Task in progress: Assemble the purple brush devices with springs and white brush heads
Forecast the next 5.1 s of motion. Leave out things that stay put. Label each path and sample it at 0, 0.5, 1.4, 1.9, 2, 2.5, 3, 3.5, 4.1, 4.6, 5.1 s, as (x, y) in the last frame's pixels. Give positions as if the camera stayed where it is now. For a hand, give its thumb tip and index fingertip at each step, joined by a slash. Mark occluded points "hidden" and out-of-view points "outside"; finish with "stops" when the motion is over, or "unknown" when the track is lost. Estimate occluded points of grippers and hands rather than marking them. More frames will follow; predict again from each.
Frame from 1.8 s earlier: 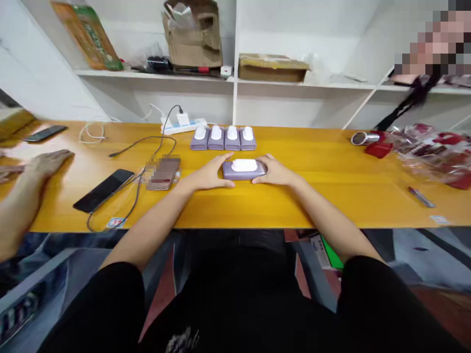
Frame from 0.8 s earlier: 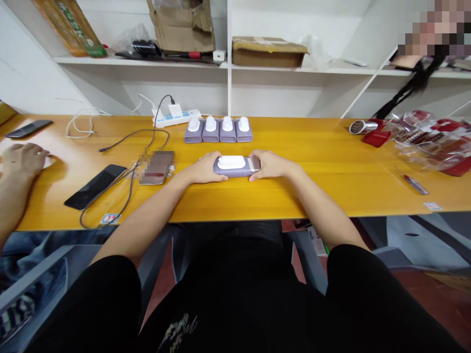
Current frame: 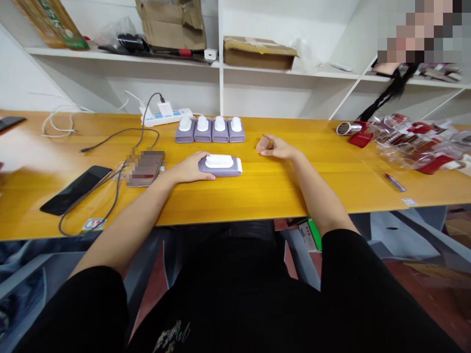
left hand: (216, 179)/(212, 156) (216, 178)/(214, 156) (218, 179)/(213, 157) (217, 180)/(214, 158) (217, 180)/(215, 157) (217, 180)/(212, 162) (218, 180)/(215, 158) (218, 180)/(215, 158) (219, 180)/(216, 159) (221, 179)/(216, 147) (213, 186)/(216, 144)
right hand: (261, 155)/(263, 135) (260, 149)/(263, 135) (210, 168)/(209, 160) (214, 164)/(211, 161) (214, 167)/(205, 162) (209, 174)/(207, 167) (216, 171)/(212, 160) (233, 168)/(232, 163) (232, 167)/(231, 164) (234, 153)/(229, 157) (218, 175)/(204, 163)

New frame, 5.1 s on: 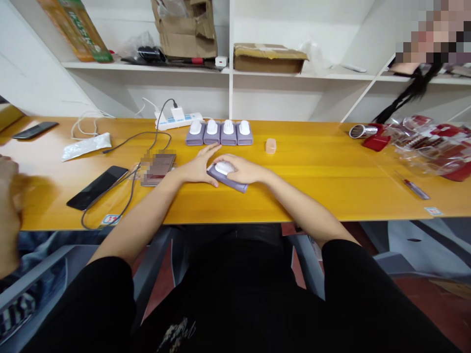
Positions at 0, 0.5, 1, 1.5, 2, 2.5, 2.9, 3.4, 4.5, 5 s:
white oval brush head: (224, 168) (222, 173) (223, 172) (226, 170) (227, 167) (273, 132) (280, 149) hidden hidden (279, 143)
left hand: (220, 188)/(224, 146) (227, 183)/(231, 161) (227, 186)/(229, 162) stops
right hand: (225, 177)/(212, 165) (219, 181)/(215, 174) (218, 177)/(217, 173) (223, 175)/(217, 168) (226, 171)/(230, 168) (270, 130)/(275, 135) (275, 143)/(283, 145) (267, 143)/(279, 137) (267, 154)/(264, 139) (270, 134)/(268, 137)

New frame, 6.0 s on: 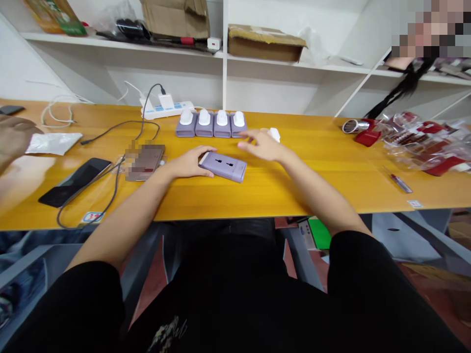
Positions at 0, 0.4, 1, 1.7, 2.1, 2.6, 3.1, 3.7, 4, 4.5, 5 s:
purple brush body with slots: (224, 166) (214, 165) (222, 165) (207, 172) (204, 169) (206, 169) (206, 168) (210, 170) (220, 167) (224, 161) (225, 160)
small white roller insert: (203, 159) (219, 148) (236, 161) (236, 165) (249, 145) (268, 132) (267, 133) stops
purple end cap: (240, 171) (211, 179) (201, 178) (187, 177) (185, 173) (188, 173) (189, 173) (202, 181) (228, 179) (237, 160) (238, 161)
left hand: (216, 178)/(218, 151) (209, 156)/(206, 142) (227, 179)/(232, 150) (225, 175)/(231, 162) (220, 170)/(227, 152) (222, 165)/(227, 155) (221, 160)/(226, 155) (218, 155)/(220, 140) (208, 162)/(218, 139) (226, 177)/(225, 151) (229, 173)/(227, 150)
right hand: (239, 145)/(237, 135) (224, 160)/(235, 166) (225, 165)/(232, 160) (227, 174)/(232, 161) (240, 145)/(241, 143) (259, 128)/(268, 126) (253, 134)/(262, 127) (256, 135)/(255, 136) (227, 173)/(232, 160) (238, 161)/(240, 158) (236, 167)/(238, 150)

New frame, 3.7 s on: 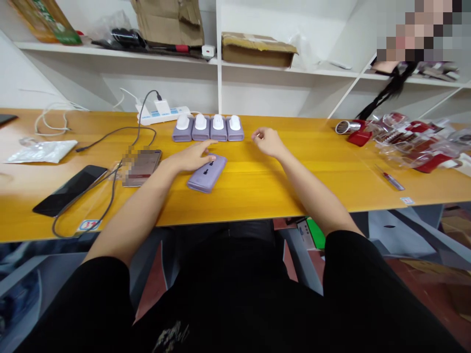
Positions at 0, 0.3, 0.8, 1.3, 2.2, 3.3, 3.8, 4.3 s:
purple brush body with slots: (208, 173) (218, 170) (221, 163) (222, 163) (221, 168) (203, 173) (204, 167) (219, 163)
purple end cap: (199, 184) (226, 182) (234, 163) (235, 163) (236, 167) (250, 162) (260, 154) (245, 162)
thin metal spring: hidden hidden hidden hidden hidden (233, 168) (236, 158) (231, 162)
left hand: (215, 158)/(217, 143) (205, 165)/(215, 142) (224, 179)/(222, 154) (226, 175)/(224, 153) (225, 181)/(224, 159) (212, 178)/(211, 165) (213, 168)/(214, 155) (232, 168)/(230, 152)
right hand: (252, 138)/(251, 139) (224, 175)/(229, 163) (235, 164)/(236, 160) (233, 169)/(235, 153) (234, 175)/(230, 158) (248, 162)/(245, 154) (258, 149)/(255, 148) (244, 157)/(239, 154)

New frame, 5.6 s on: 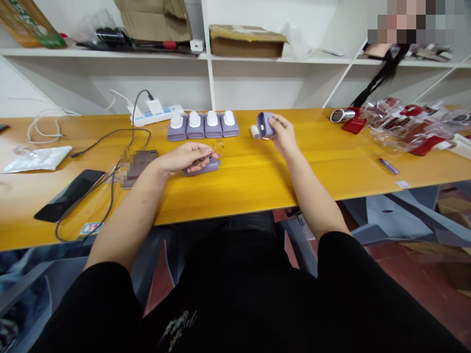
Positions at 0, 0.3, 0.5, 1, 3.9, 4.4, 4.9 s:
purple brush body with slots: (202, 167) (202, 167) (202, 167) (202, 167) (203, 164) (204, 164) (214, 158)
purple end cap: (266, 125) (281, 124) (276, 131) stops
thin metal spring: (219, 145) (197, 138) (195, 141) (198, 142) hidden hidden hidden
left hand: (218, 149)/(216, 160) (200, 141)/(198, 142) (199, 143)/(197, 144) (202, 145)/(202, 144) (209, 157)/(209, 151) (201, 177)/(206, 154) (214, 171)/(212, 142)
right hand: (267, 117)/(266, 116) (282, 117)/(281, 121) (277, 127)/(277, 131) (276, 125)/(275, 131) (256, 120)/(258, 125) (254, 121)/(257, 124) (252, 109)/(251, 106)

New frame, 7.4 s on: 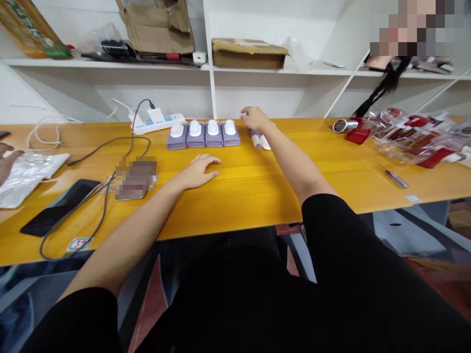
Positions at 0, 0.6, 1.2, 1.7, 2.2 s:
purple device with white brush head: (230, 133) (238, 144) (234, 174) stops
left hand: (218, 172)/(222, 164) (219, 170)/(220, 153) (231, 191)/(230, 164) stops
right hand: (242, 118)/(242, 113) (233, 148)/(238, 139) (233, 179)/(223, 168) (231, 176)/(221, 169) (232, 170)/(222, 165)

